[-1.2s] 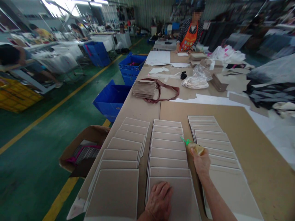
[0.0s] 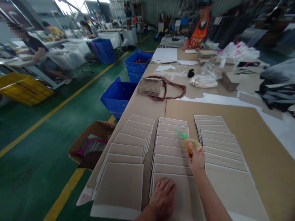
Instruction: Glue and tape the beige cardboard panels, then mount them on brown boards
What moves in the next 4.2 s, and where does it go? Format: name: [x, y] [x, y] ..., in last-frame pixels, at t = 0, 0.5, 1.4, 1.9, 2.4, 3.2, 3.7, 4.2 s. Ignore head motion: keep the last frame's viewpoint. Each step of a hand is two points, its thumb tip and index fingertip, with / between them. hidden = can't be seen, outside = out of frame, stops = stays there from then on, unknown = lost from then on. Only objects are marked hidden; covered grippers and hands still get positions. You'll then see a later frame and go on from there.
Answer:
glue bottle with green nozzle: [192, 144] [186, 145] [175, 148] [210, 165] [207, 170] [173, 160] [215, 183] [209, 184]

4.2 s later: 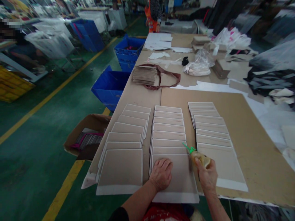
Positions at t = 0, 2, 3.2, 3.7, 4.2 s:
glue bottle with green nozzle: [200, 158] [202, 169] [201, 178] [194, 179] [187, 180]
left hand: [171, 173]/[174, 164] [172, 197]/[169, 175] [170, 193]/[169, 174] [167, 193]/[169, 176] [170, 195]/[169, 177]
right hand: [197, 158]/[202, 161] [197, 169]/[202, 170] [197, 177]/[201, 178] unknown

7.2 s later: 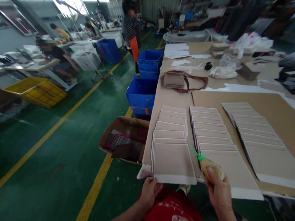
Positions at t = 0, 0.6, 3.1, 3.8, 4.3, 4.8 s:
glue bottle with green nozzle: [211, 169] [206, 163] [196, 154] [172, 150] [191, 146] [193, 145]
left hand: [157, 178]/[154, 180] [161, 167]/[160, 156] stops
right hand: [209, 169]/[212, 168] [203, 163]/[208, 163] [192, 154]/[198, 156] [169, 150]/[173, 150] [187, 145]/[191, 147] [189, 144]/[195, 146]

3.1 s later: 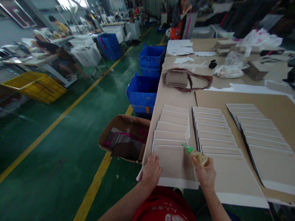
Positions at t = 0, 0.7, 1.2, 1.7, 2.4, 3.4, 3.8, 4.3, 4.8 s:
glue bottle with green nozzle: [199, 157] [174, 153] [193, 149] [196, 148] [171, 143] [181, 136] [184, 134] [170, 130] [197, 127]
left hand: [160, 169]/[158, 158] [160, 169]/[159, 159] [160, 170]/[159, 159] [161, 169]/[159, 158] [160, 170]/[159, 158] [151, 142]/[152, 135] [152, 144]/[155, 138] stops
right hand: [195, 157]/[200, 159] [171, 153]/[175, 152] [189, 148]/[193, 150] [192, 146]/[198, 149] [167, 142]/[171, 143] unknown

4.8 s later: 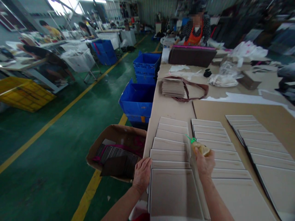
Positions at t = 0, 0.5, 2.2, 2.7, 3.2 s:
glue bottle with green nozzle: [201, 148] [196, 148] hidden [174, 133] hidden

